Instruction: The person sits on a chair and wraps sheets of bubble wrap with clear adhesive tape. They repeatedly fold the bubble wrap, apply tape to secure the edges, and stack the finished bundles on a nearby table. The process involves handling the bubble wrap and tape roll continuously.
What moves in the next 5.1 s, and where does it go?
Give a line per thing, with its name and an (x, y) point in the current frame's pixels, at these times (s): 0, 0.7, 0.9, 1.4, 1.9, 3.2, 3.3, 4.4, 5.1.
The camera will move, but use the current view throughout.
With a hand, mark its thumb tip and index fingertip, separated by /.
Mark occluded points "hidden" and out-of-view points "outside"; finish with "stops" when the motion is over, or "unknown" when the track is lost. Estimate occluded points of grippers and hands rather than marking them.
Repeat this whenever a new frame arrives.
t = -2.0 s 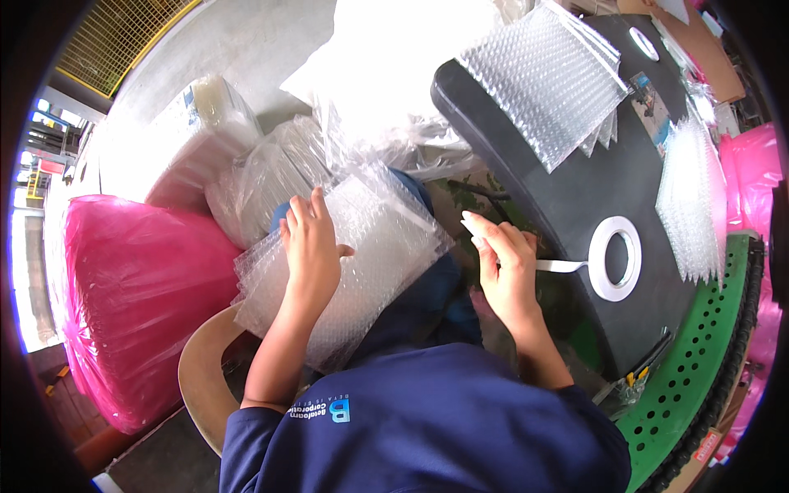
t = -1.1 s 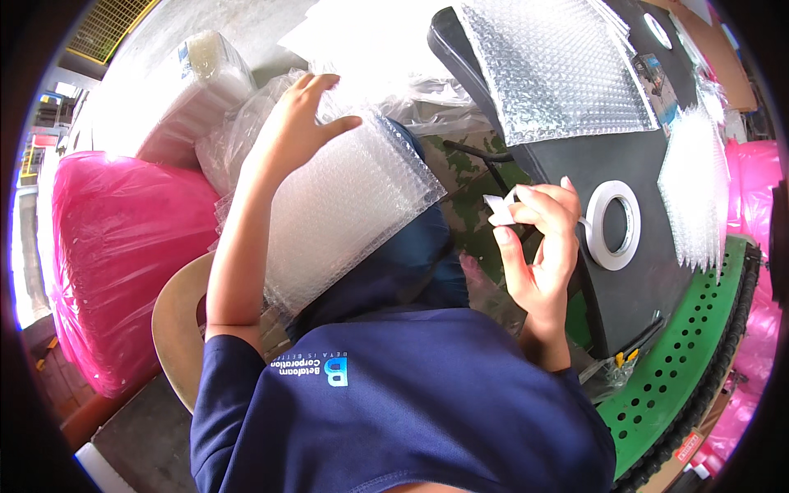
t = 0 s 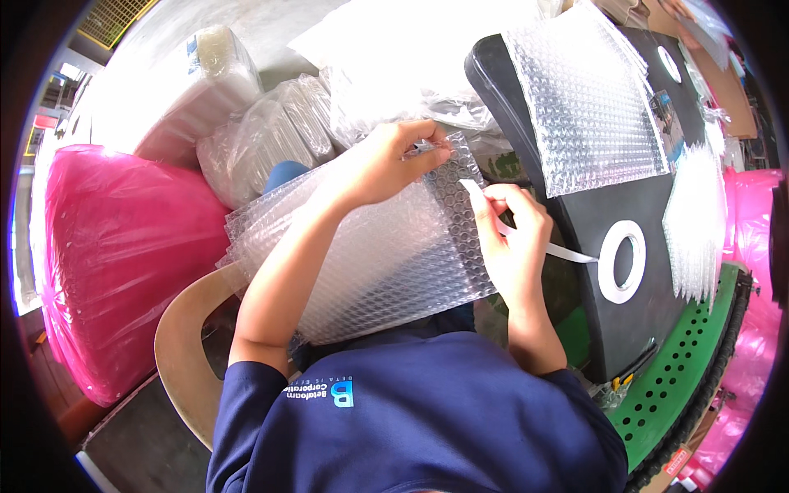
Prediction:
clear bubble wrap pouch: (382, 246) (391, 253) (391, 253) (386, 254) (388, 252) (405, 256) (407, 252) (407, 208) (413, 204)
left hand: (443, 156)/(440, 146) (472, 162)/(471, 154) (473, 164)/(471, 158) (475, 166)/(467, 156) (481, 164)/(473, 157) (461, 157)/(456, 145) (456, 160)/(456, 149) (407, 68)/(410, 73) (398, 59)/(404, 65)
right hand: (476, 196)/(484, 200) (492, 180)/(497, 185) (490, 180)/(495, 187) (482, 193)/(489, 182) (499, 203)/(497, 177) (523, 224)/(535, 155) (530, 228)/(541, 164) (530, 236)/(533, 228) (534, 231)/(536, 210)

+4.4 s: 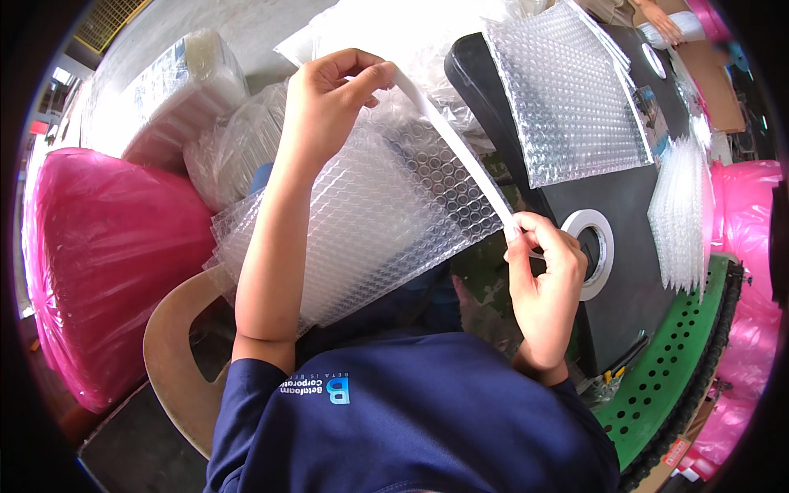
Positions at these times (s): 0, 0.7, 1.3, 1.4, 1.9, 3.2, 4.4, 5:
clear bubble wrap pouch: (388, 203) (394, 200) (391, 202) (393, 201) (397, 213) (382, 252) (432, 217) (563, 97)
left hand: (387, 67)/(391, 72) (378, 58)/(385, 64) (427, 108)/(398, 74) (421, 91)/(393, 47) (455, 148)/(446, 125) (492, 201)/(482, 203) (399, 208)/(378, 137) (606, 48)/outside
right hand: (512, 229)/(515, 221) (516, 225)/(517, 203) (516, 220)/(519, 222) (516, 220)/(519, 221) (518, 220)/(520, 222) (504, 211)/(504, 208) (534, 234)/(570, 212) (616, 239)/(630, 224)

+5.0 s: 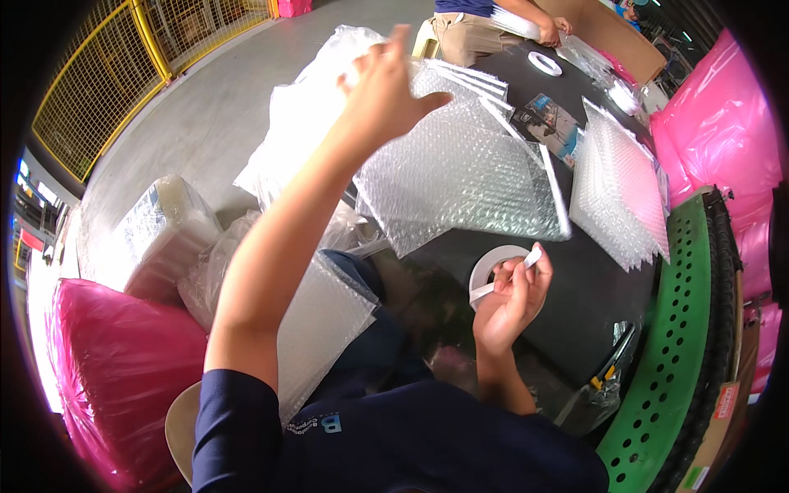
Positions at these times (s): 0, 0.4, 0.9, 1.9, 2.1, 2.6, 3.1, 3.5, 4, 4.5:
clear bubble wrap pouch: (432, 166) (450, 164) (446, 115) (468, 107) hidden hidden hidden hidden hidden hidden
stack of bubble wrap pouches: (487, 166) (487, 166) (487, 166) (487, 166) (435, 129) (470, 49) (452, 119) (461, 136) (478, 139) (481, 137)
left hand: (448, 103)/(394, 30) (402, 202)/(381, 207) (428, 159)/(355, 169) (448, 171)/(390, 101) (392, 80)/(365, 86) (355, 118)/(340, 105) (373, 121)/(332, 102) (402, 146)/(389, 113) (410, 147)/(407, 146) (410, 148)/(405, 149)
right hand: (521, 265)/(536, 243) (516, 272)/(536, 249) (512, 268)/(531, 240) (514, 131)/(535, 133) (489, 113)/(502, 121) (516, 57)/(511, 4) (505, 125)/(479, 77) (524, 149)/(509, 84) (556, 153)/(547, 92) (556, 155)/(552, 113)

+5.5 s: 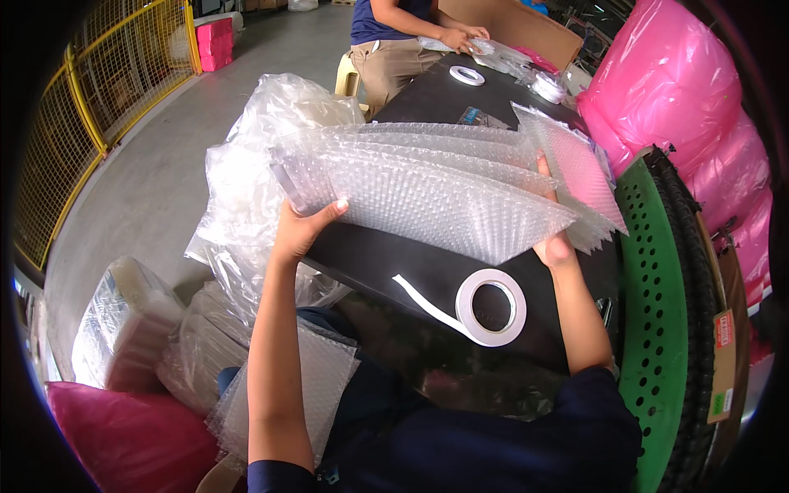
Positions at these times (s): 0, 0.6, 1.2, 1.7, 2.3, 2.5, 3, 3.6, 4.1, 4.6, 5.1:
white tape roll: (491, 308) (491, 308) (491, 308) (490, 314) (488, 280) (441, 352) (394, 392) (466, 347) (459, 341) stops
stack of bubble wrap pouches: (432, 187) (615, 104) (560, 176) (509, 222) stops
clear bubble wrap pouch: (302, 394) (302, 394) (302, 394) (302, 408) (303, 407) (303, 407) (303, 407) (301, 407) (186, 345) (253, 373) (267, 374)
left hand: (345, 206)/(332, 187) (321, 180)/(307, 164) (259, 322)/(236, 317) (298, 361)/(282, 345) (292, 363)/(279, 333) (294, 350)/(272, 323) (298, 383)/(289, 373) (305, 392)/(268, 355) (175, 387)/(169, 393) (293, 363)/(253, 308) (278, 320)/(248, 303)
right hand: (563, 252)/(541, 154) (657, 148)/(644, 144) (597, 194)/(597, 185) (468, 336)/(463, 290) (469, 319)/(489, 309) (438, 407)/(445, 381) (388, 411)/(392, 393) (448, 354)/(433, 343) (448, 340)/(436, 331) (442, 338)/(433, 330) (439, 336)/(431, 328)

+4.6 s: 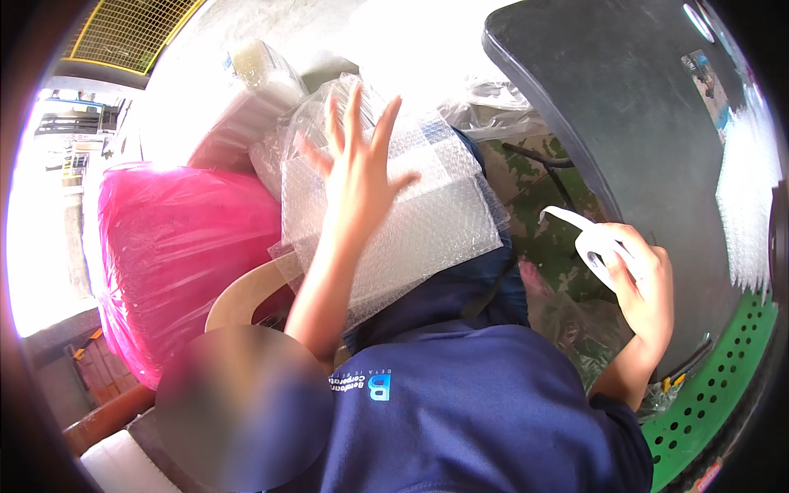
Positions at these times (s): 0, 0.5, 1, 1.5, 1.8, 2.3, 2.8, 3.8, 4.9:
white tape roll: (608, 259) (607, 259) (580, 232) (534, 268) (523, 265) (538, 276) (530, 280) (514, 288) (512, 284)
clear bubble wrap pouch: (364, 173) (377, 181) (395, 240) (398, 231) stops
left hand: (415, 180)/(399, 99) (418, 127)/(388, 100) (420, 185)/(398, 139) (428, 143)/(436, 148) (435, 203)/(439, 232) (438, 205)/(451, 227) (406, 166)/(410, 155) (417, 152)/(414, 148) (419, 156)/(416, 155)
right hand: (607, 247)/(604, 231) (609, 242)/(606, 228) (584, 233)/(582, 203) (535, 278)/(525, 249) (526, 285)/(520, 254) (537, 297)/(533, 261) (524, 290)/(522, 267) (499, 302)/(493, 275) (497, 293)/(492, 268)

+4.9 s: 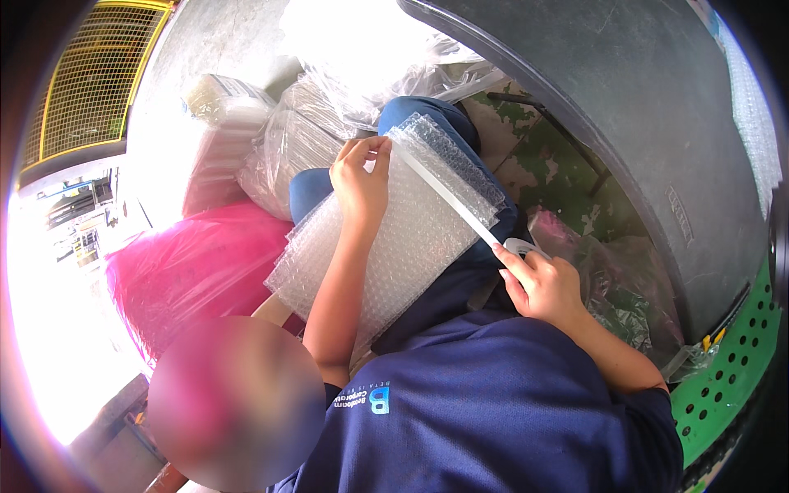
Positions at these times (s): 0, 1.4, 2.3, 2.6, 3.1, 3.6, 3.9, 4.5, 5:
white tape roll: (523, 258) (523, 240) (531, 270) (548, 246) (541, 261) (545, 257) (533, 264) (509, 271) (495, 265)
clear bubble wrap pouch: (385, 240) (370, 231) (372, 230) (375, 225) (374, 234) (574, 12) (637, 28) stops
left hand: (387, 144)/(384, 143) (480, 225)/(482, 191) (476, 224)/(468, 199) (480, 248)/(498, 216) (377, 225)/(339, 172) outside (493, 191)/(466, 181) (398, 219)/(363, 160) (496, 299)/(501, 219)
right hand: (507, 272)/(495, 247) (506, 229)/(508, 207) (494, 211)/(501, 217) (532, 177)/(536, 189) (489, 206)/(472, 187) (495, 209)/(476, 185) (506, 206)/(506, 171) (472, 222)/(475, 203) (496, 201)/(476, 178)

